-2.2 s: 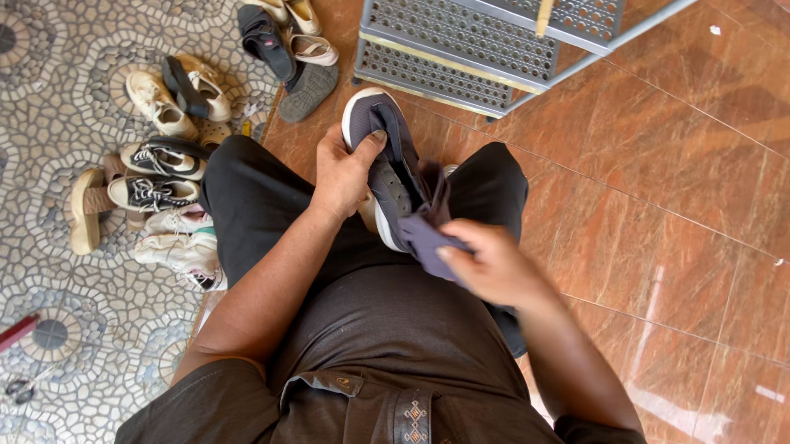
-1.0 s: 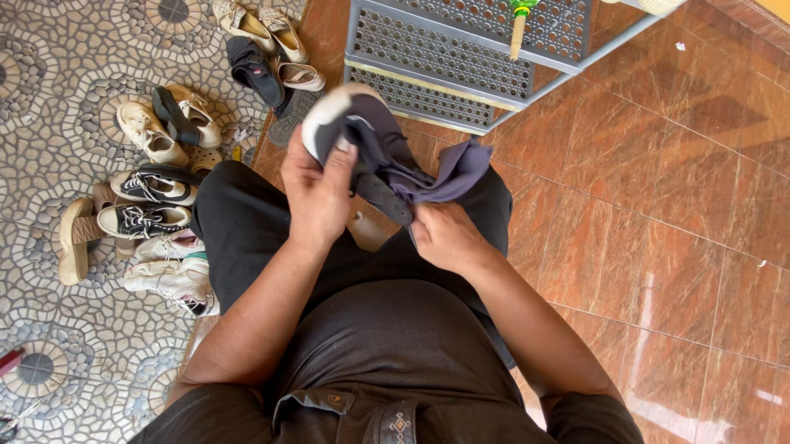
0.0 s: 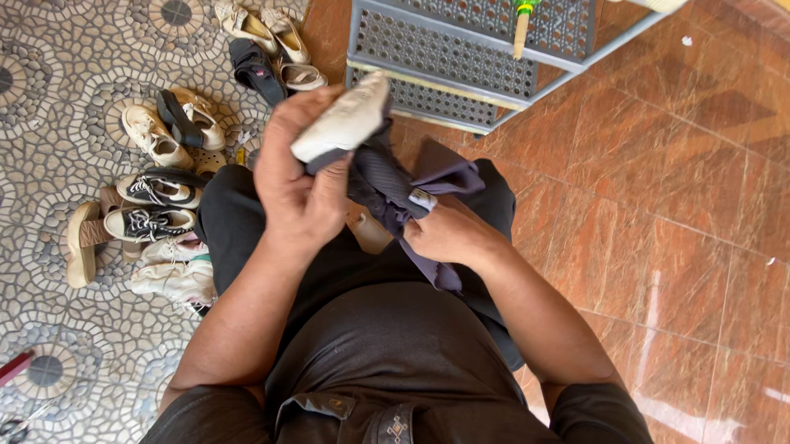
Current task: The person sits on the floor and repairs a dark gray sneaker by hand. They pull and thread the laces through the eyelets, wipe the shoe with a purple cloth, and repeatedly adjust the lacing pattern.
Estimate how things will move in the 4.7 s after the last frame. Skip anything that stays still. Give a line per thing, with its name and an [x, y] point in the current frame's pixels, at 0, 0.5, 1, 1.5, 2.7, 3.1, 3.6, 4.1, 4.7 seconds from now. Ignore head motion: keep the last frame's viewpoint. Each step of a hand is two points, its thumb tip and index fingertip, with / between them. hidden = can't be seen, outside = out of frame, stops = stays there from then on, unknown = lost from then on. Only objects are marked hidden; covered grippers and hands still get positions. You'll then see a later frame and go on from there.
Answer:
dark gray sneaker with white sole: [364, 154] [385, 159] [430, 188] [316, 104] [335, 145] [388, 174] [424, 150] [424, 157] [429, 185]
purple cloth: [438, 203] [436, 227] [435, 206] [433, 187] [473, 259] [519, 261] stops
black shoelace: hidden hidden [349, 198] hidden hidden hidden hidden hidden [419, 178]
left hand: [356, 145]/[342, 116] [371, 163]/[364, 131] [450, 250]/[474, 242] [292, 94]/[273, 71] [281, 113]/[285, 103] [354, 132]/[360, 124] [438, 226]/[384, 147] [384, 206]/[378, 156] [389, 207]/[390, 175]
right hand: [415, 222]/[408, 212] [416, 225]/[410, 215] [422, 186]/[392, 175] [438, 196]/[429, 188] [507, 296]/[504, 294] [423, 237]/[433, 183] [430, 198]/[438, 172] [431, 178]/[452, 153] [411, 209]/[419, 206]

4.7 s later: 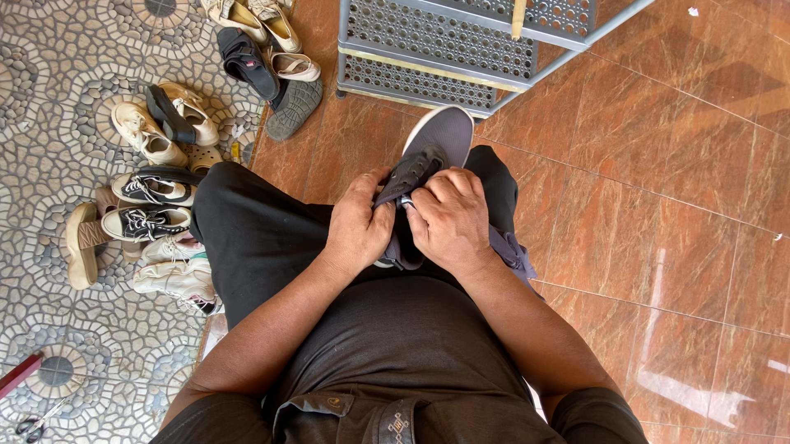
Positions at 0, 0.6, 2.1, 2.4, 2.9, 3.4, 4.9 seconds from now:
dark gray sneaker with white sole: [422, 179] [420, 198] [492, 219] [498, 207] [763, 363] stops
black shoelace: [413, 170] [405, 192] [651, 193] [630, 159] [740, 167] outside outside
left hand: [384, 201]/[384, 168] [382, 213]/[399, 178] [484, 205]/[467, 188] [470, 170]/[468, 166] [607, 85]/[639, 96] [773, 27]/[768, 47] outside
right hand: [406, 203]/[414, 200] [398, 230]/[414, 231] [751, 212]/[707, 210] [769, 171]/[731, 175] outside outside outside

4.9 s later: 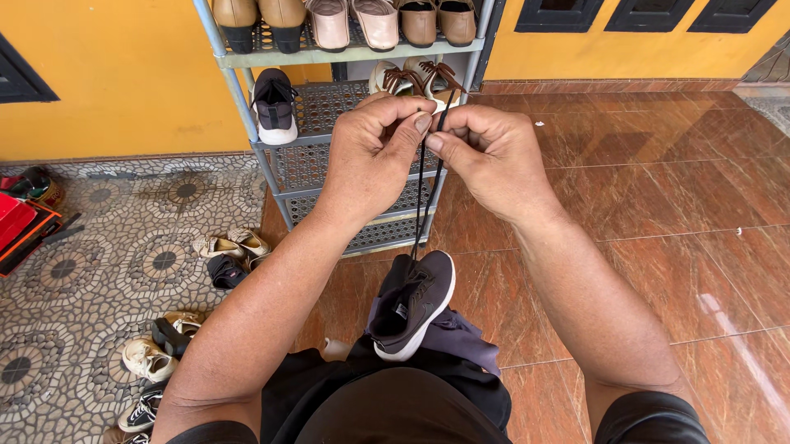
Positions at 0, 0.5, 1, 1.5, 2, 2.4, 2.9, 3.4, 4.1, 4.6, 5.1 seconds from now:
dark gray sneaker with white sole: [413, 303] [413, 303] [413, 303] [413, 303] [416, 313] [419, 319] [416, 322] [411, 315] [415, 309] stops
black shoelace: [427, 185] [424, 195] [428, 211] [420, 213] [450, 206] [430, 224] [473, 206] [484, 185] [497, 180] [480, 199] [466, 188]
left hand: [425, 119]/[435, 111] [427, 133]/[437, 128] [427, 148]/[437, 139] [432, 142]/[435, 142] [393, 294]/[391, 279] [408, 307]/[414, 291] [410, 310]/[416, 297] [399, 301]/[408, 282] [459, 247]/[462, 210] [476, 132]/[481, 141] [483, 125]/[487, 132]
right hand: [433, 140]/[433, 138] [431, 151]/[429, 154] [445, 167]/[440, 174] [438, 161]/[438, 170] [478, 144]/[473, 155] [462, 160]/[450, 172] [557, 109]/[554, 146] [566, 99]/[552, 107] [549, 107]/[536, 113] [516, 108]/[507, 103] [503, 105]/[498, 96]

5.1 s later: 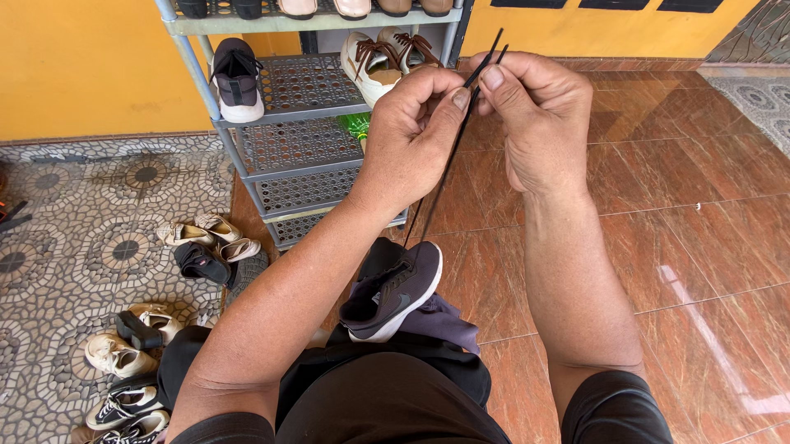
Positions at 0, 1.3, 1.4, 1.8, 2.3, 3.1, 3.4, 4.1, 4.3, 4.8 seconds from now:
dark gray sneaker with white sole: [395, 292] [395, 292] [395, 292] [395, 292] [391, 277] [378, 282] [374, 284] [375, 274] [374, 273] [378, 285]
black shoelace: [447, 166] [439, 190] [430, 192] [472, 262] [437, 307] [401, 293] [398, 293] [400, 297] [403, 293] [409, 296]
left hand: [465, 95]/[470, 104] [450, 119]/[451, 126] [425, 123]/[429, 139] [283, 221]/[282, 210] [396, 301]/[398, 289] [393, 298]/[399, 299] [393, 298]/[399, 299] [396, 296]/[398, 297] [395, 289]/[400, 296] [401, 293]/[403, 296]
right hand: [488, 72]/[482, 61] [466, 80]/[469, 87] [483, 99]/[482, 105] [541, 173]/[530, 171] [455, 255]/[451, 253] [413, 293]/[412, 293] stops

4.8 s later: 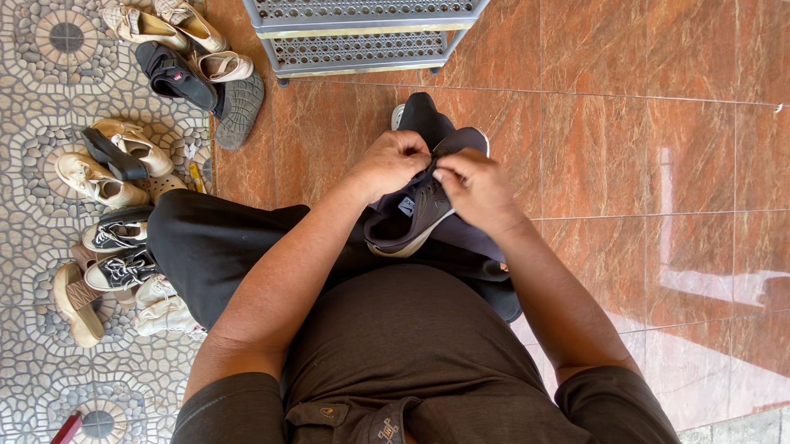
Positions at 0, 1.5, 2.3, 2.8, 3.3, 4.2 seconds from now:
dark gray sneaker with white sole: [422, 200] [431, 193] [443, 186] [435, 183] [427, 196] [405, 200]
black shoelace: [432, 163] [303, 154] [412, 170] [412, 170] [412, 170] [421, 165]
left hand: [425, 161]/[426, 165] [100, 148]/[96, 142] [393, 232]/[374, 221] [383, 193]/[384, 198] [387, 186]/[391, 216] [415, 223]/[412, 209]
right hand: [443, 168]/[445, 162] [469, 152]/[467, 146] [484, 165]/[486, 153] [473, 168]/[478, 154] [478, 179]/[482, 168] [442, 162]/[441, 159]

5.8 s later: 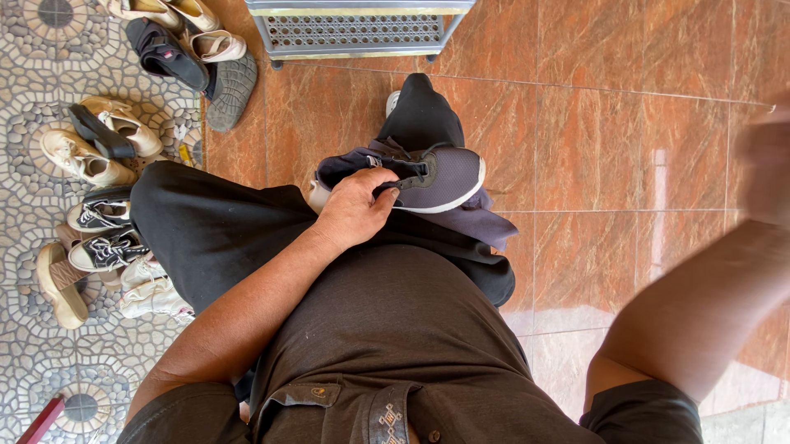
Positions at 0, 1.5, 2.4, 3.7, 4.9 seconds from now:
black shoelace: [417, 169] [602, 145] [411, 165] [413, 182] [407, 184]
right hand: [746, 119]/[730, 116] outside [417, 139]/[406, 134] [414, 170]/[414, 172] [413, 180]/[405, 176]

